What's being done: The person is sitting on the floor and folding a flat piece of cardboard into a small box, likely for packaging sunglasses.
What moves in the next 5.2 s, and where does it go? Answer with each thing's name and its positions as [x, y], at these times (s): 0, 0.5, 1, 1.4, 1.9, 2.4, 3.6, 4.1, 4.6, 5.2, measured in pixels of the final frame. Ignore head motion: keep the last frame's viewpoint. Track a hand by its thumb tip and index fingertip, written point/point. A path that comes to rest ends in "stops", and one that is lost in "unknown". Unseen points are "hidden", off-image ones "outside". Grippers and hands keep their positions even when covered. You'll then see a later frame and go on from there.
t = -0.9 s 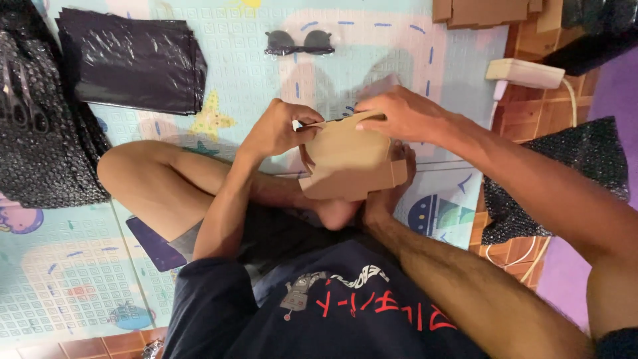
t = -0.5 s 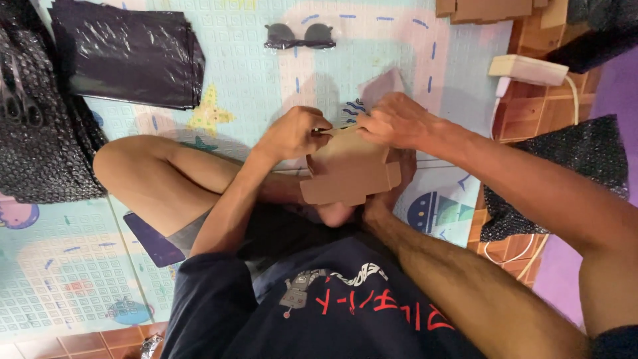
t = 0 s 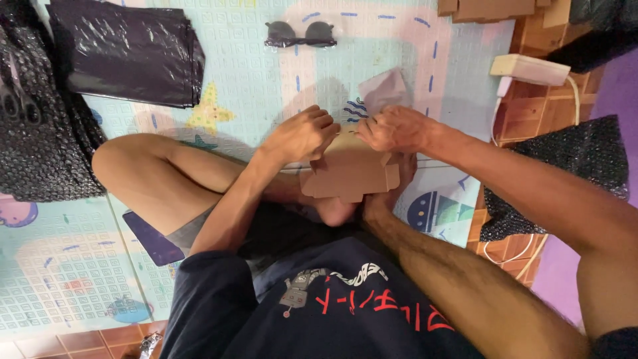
brown cardboard box blank: [350, 165] [348, 165] [345, 165] [346, 164] [352, 169] [347, 175] [362, 43] [337, 52] [325, 44] [328, 41]
left hand: [333, 137]/[324, 140] [333, 137]/[325, 138] [332, 132]/[328, 133] [338, 125]/[329, 131] [331, 137]/[326, 137] [332, 140]/[326, 141] [276, 73]/[281, 57] [330, 107]/[312, 80] [285, 77]/[272, 49] [307, 88]/[308, 81]
right hand: [362, 134]/[368, 129] [363, 135]/[369, 131] [360, 134]/[370, 130] [363, 131]/[372, 131] [363, 132]/[370, 125] [360, 142]/[363, 138] [366, 86]/[363, 71] [335, 84]/[337, 115] [371, 73]/[370, 73] [364, 82]/[385, 82]

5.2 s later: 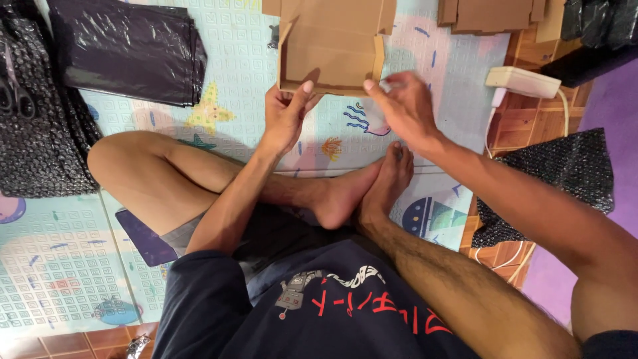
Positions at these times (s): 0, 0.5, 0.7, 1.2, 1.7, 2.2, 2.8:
brown cardboard box blank: [331, 42] [356, 50] [359, 55] [359, 58] [359, 59] [355, 58] [360, 62]
left hand: [308, 87]/[309, 81] [322, 106]/[320, 101] [323, 109]/[322, 104] [326, 104]/[326, 102] [325, 107]/[326, 102] [326, 113]/[326, 105] [337, 108]/[333, 110]
right hand: [365, 83]/[386, 84] [338, 107]/[332, 107] [341, 112]/[333, 112] [350, 121]/[340, 117] [349, 121]/[340, 120] [345, 126]/[342, 123] [355, 121]/[351, 120]

